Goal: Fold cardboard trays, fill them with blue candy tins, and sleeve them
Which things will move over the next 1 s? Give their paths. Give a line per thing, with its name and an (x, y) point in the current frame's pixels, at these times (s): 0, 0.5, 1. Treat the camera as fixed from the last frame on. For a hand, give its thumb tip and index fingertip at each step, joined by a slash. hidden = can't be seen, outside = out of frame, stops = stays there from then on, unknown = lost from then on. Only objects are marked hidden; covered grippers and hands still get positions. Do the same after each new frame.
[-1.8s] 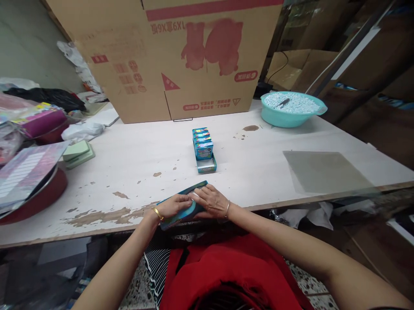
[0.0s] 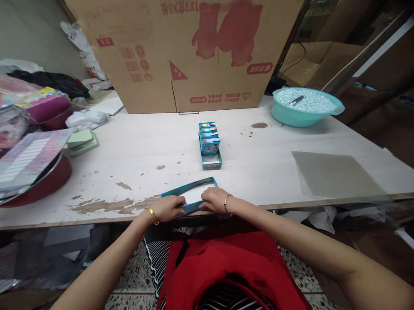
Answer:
left hand: (184, 213)/(183, 213) (171, 196)/(173, 192) (175, 197)/(177, 194)

